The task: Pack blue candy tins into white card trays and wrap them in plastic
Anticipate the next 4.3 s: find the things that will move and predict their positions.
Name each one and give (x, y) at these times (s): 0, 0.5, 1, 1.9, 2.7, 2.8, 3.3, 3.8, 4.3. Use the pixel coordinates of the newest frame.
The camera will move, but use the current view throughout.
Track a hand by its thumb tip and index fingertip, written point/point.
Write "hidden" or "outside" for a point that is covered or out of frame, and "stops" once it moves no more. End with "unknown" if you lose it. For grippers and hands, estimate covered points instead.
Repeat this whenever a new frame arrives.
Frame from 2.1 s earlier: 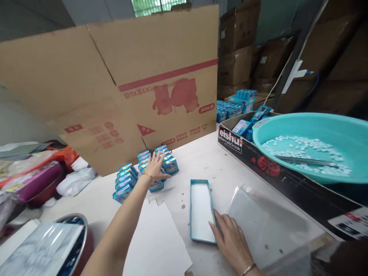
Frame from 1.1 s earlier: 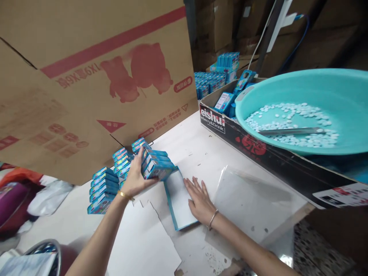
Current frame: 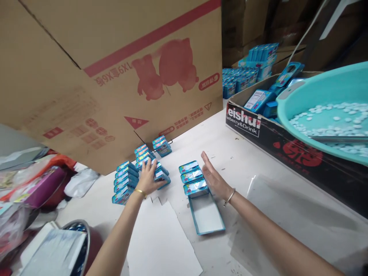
bunch of three blue candy tins: (161, 175) (163, 175) (173, 183) (196, 203) (198, 199) stops
clear plastic bag: (282, 226) (282, 226) (282, 226) (282, 226) (285, 223) (282, 223) (293, 232) (281, 237) (282, 247)
right hand: (203, 167)/(204, 153) (204, 173)/(200, 162) (221, 216)/(221, 192) (212, 224)/(210, 199) (266, 251)/(271, 246) (266, 246)/(268, 241) (269, 248)/(271, 244) (298, 250)/(306, 260) (279, 267)/(285, 275)

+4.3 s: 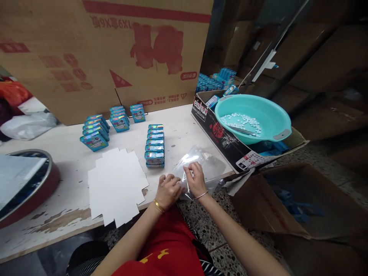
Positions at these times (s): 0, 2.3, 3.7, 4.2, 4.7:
blue-edged white card tray: (156, 153) (161, 152) (134, 216) (139, 197) (139, 192)
bunch of three blue candy tins: (155, 134) (161, 131) (142, 188) (147, 173) (147, 170)
bunch of three blue candy tins: (155, 153) (162, 150) (128, 233) (134, 210) (134, 202)
clear plastic bag: (191, 169) (188, 160) (159, 151) (160, 148) (159, 148)
left hand: (183, 186)/(180, 188) (158, 131)/(162, 136) (128, 202)/(132, 190) (137, 184)/(141, 178) (132, 168)/(135, 161)
right hand: (185, 168)/(187, 174) (172, 159)/(168, 157) (152, 167)/(149, 168) (157, 160)/(152, 161) (160, 161)/(154, 159)

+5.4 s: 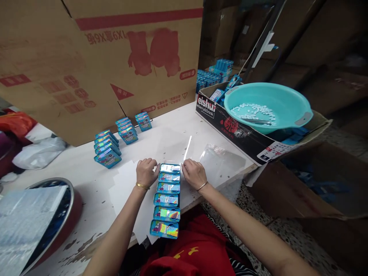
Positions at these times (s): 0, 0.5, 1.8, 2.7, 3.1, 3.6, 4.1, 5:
blue-edged white card tray: (168, 201) (168, 201) (168, 201) (164, 209) (149, 183) (149, 186) (145, 192) (150, 187)
bunch of three blue candy tins: (170, 179) (170, 179) (170, 179) (160, 185) (154, 165) (154, 169) (150, 176) (154, 171)
bunch of three blue candy tins: (166, 214) (166, 214) (166, 214) (166, 221) (143, 187) (139, 191) (130, 199) (137, 197)
clear plastic bag: (174, 151) (173, 152) (170, 154) (163, 202) (148, 183) (146, 183) (142, 188) (148, 184)
left hand: (158, 164)/(156, 169) (159, 164)/(156, 173) (155, 178)/(154, 185) (150, 236)/(143, 248) (122, 209)/(124, 215) (126, 205)/(132, 198) (128, 209)/(125, 201) (134, 215)/(123, 205)
right hand: (182, 165)/(183, 169) (182, 167)/(182, 171) (182, 179)/(182, 183) (181, 232)/(184, 235) (151, 212)/(159, 208) (158, 153)/(166, 158) (162, 160)/(167, 167) (161, 153)/(161, 163)

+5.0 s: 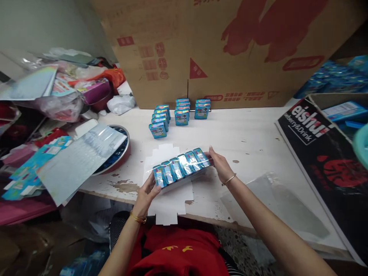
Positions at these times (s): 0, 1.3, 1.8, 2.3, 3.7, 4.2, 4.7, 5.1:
blue-edged white card tray: (182, 172) outside outside outside hidden hidden hidden hidden
bunch of three blue candy tins: (194, 161) outside outside outside hidden hidden hidden hidden
bunch of three blue candy tins: (168, 172) outside outside outside hidden hidden hidden hidden
clear plastic bag: (181, 167) outside outside outside hidden hidden hidden hidden
white card tray blank: (168, 189) (168, 189) hidden hidden (170, 173) (170, 170) (170, 172) (169, 176)
left hand: (160, 185)/(155, 169) outside unknown
right hand: (209, 147)/(201, 155) outside unknown

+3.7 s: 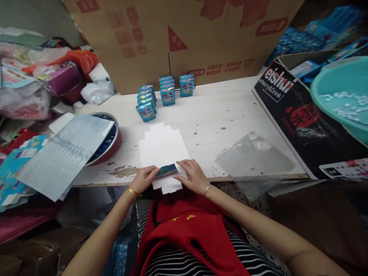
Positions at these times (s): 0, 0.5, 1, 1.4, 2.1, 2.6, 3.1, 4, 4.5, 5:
white card tray blank: (164, 151) (164, 150) (165, 151) (164, 153) (167, 153) (167, 151) (170, 152) (172, 149) (172, 149) (170, 147)
left hand: (159, 170)/(157, 178) (162, 174)/(161, 165) (163, 176)/(164, 174) (161, 176)/(161, 176) (153, 185)/(158, 180) (152, 186)/(156, 180) (163, 177)/(162, 181) (175, 178)/(174, 179) (175, 178)/(172, 181) (163, 177)/(157, 161)
right hand: (175, 176)/(176, 163) (169, 174)/(168, 160) (170, 171)/(171, 171) (175, 189)/(172, 165) (184, 171)/(185, 176) (185, 168)/(185, 175) (194, 174)/(188, 171) (191, 177)/(186, 177) (188, 184)/(187, 171) (185, 178)/(177, 171)

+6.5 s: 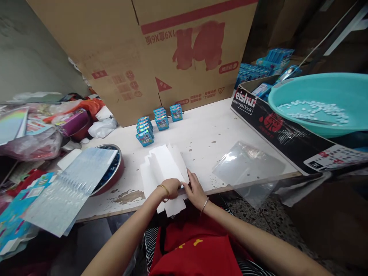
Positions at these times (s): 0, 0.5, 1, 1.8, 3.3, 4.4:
white card tray blank: (169, 166) (174, 174) (173, 180) (174, 180) stops
left hand: (175, 192)/(178, 194) (177, 200)/(181, 181) (167, 164)/(166, 169) (166, 176)/(168, 170) (168, 173)/(168, 172) (175, 183)/(175, 173)
right hand: (185, 182)/(186, 167) (194, 175)/(184, 167) (195, 167)/(184, 164) (185, 172)/(184, 169) (188, 168)/(184, 169) (187, 167)/(183, 168)

